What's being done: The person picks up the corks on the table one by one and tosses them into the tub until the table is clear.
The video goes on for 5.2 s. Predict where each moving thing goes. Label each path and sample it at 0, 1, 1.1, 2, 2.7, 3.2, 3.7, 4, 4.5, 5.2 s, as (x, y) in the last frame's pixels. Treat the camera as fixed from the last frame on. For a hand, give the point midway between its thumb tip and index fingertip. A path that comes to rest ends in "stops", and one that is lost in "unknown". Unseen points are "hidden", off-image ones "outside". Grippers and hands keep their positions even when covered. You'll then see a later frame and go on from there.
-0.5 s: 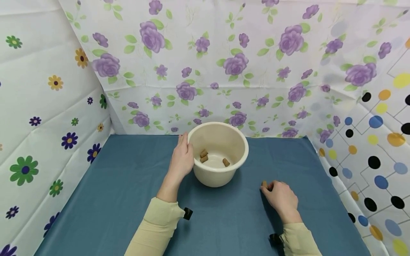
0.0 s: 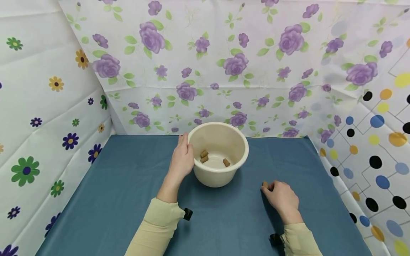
small brown cork: (265, 185) (265, 185) (265, 185) (267, 175) (262, 157) (250, 144) (230, 143) (222, 142) (219, 142) hidden
right hand: (261, 190) (262, 190) (262, 189) (264, 179) (259, 160) (248, 148) (228, 146) (221, 145) (218, 146) (235, 148)

